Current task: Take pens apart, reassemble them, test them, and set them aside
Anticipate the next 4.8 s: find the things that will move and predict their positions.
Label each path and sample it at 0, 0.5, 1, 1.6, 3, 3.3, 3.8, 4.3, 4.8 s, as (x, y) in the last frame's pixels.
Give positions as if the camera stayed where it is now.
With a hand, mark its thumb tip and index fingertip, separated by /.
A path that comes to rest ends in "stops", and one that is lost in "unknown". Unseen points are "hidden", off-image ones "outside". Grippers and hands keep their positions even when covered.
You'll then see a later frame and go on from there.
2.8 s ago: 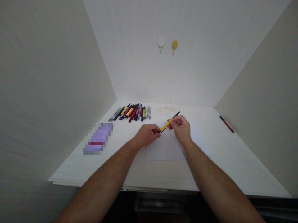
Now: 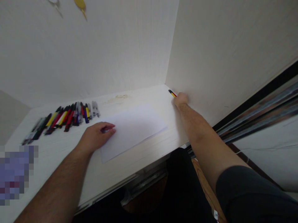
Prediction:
red pen barrel: hidden hidden hidden hidden hidden (75, 111) (105, 120) (109, 122) (110, 123)
black pen grip tip: hidden hidden hidden hidden hidden (81, 98) (120, 107) (122, 112) (124, 115)
left hand: (115, 130)/(114, 127) (114, 131)/(115, 128) (113, 134)/(115, 129) (113, 133)/(114, 130) (62, 126)/(64, 130) (74, 122)/(75, 124) (103, 127)/(99, 127) (108, 127)/(105, 127) (107, 127)/(104, 127)

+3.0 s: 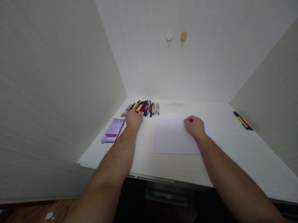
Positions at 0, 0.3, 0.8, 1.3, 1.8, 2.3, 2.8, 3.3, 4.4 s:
red pen barrel: hidden (151, 105) (167, 119) (169, 121) (169, 122) (167, 121) (168, 122) (168, 122) (169, 125)
black pen grip tip: hidden (157, 97) (182, 112) (182, 117) stops
left hand: (140, 112)/(139, 114) (148, 112)/(147, 114) (164, 123)/(161, 122) (166, 125)/(164, 123) (165, 125)/(163, 123) (164, 123)/(163, 122) (165, 123)/(163, 123) (164, 124)/(163, 126) (167, 126)/(165, 129)
right hand: (186, 120)/(186, 122) (186, 119)/(186, 121) (187, 114)/(186, 114) (184, 114)/(186, 117) (183, 114)/(185, 120) (183, 115)/(183, 122) (183, 115)/(185, 122) (182, 116)/(184, 120) (184, 118)/(186, 113)

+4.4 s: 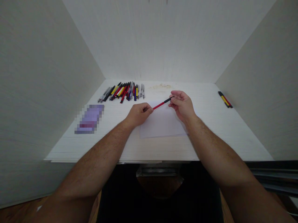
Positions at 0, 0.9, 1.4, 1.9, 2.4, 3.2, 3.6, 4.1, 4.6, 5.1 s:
black pen grip tip: (168, 100) (169, 100) (168, 98) (168, 97) (169, 100) (167, 99) (168, 98) (168, 97) (172, 95) (186, 92)
thin ink refill: hidden hidden hidden hidden hidden hidden hidden hidden (162, 100) (172, 94)
right hand: (170, 99)/(173, 94) (169, 97)/(172, 100) (167, 96)/(168, 95) (167, 99)/(168, 95) (168, 93)/(172, 99) (167, 98)/(167, 94) (163, 98)/(166, 98) (161, 101)/(162, 100) (165, 98)/(165, 97) (179, 91)/(179, 91)

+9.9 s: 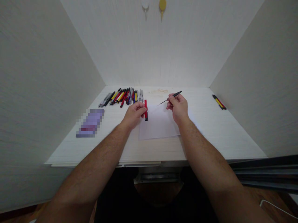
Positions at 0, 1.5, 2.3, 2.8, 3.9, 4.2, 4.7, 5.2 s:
red pen barrel: (146, 110) hidden (146, 117) stops
black pen grip tip: (177, 94) (162, 101) (158, 109) (153, 116) stops
thin ink refill: (165, 101) (156, 110) (148, 102) (152, 104) (153, 105) (153, 105) (162, 107) (164, 116)
small metal spring: hidden hidden hidden (158, 107) (160, 115) (162, 116) stops
left hand: (147, 110)/(145, 109) (155, 115)/(154, 115) (149, 109)/(147, 109) (150, 111)/(149, 111) (150, 112)/(149, 112) (151, 112)/(150, 113) (153, 112)/(152, 114) (145, 109)/(144, 112)
right hand: (170, 95)/(171, 96) (157, 105)/(157, 106) (157, 113)/(160, 116) (158, 107)/(159, 109) (161, 115)/(161, 114) (161, 107)/(161, 109) (163, 101)/(163, 103) (170, 105)/(171, 109)

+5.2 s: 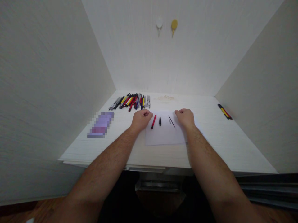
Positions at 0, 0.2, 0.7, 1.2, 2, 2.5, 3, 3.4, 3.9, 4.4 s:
left hand: (152, 114)/(151, 117) (151, 115)/(150, 118) (151, 118)/(152, 119) (151, 118)/(152, 119) (150, 119)/(151, 118) (150, 120)/(150, 117) (149, 115)/(149, 114) (148, 111)/(147, 112) (151, 116)/(150, 116) (151, 115)/(150, 116)
right hand: (176, 111)/(177, 115) (179, 112)/(179, 115) (184, 112)/(185, 113) (186, 112)/(187, 112) (186, 111)/(187, 111) (185, 110)/(186, 111) (182, 107)/(183, 107) (176, 110)/(177, 111) (170, 121)/(172, 121) (173, 119)/(174, 118)

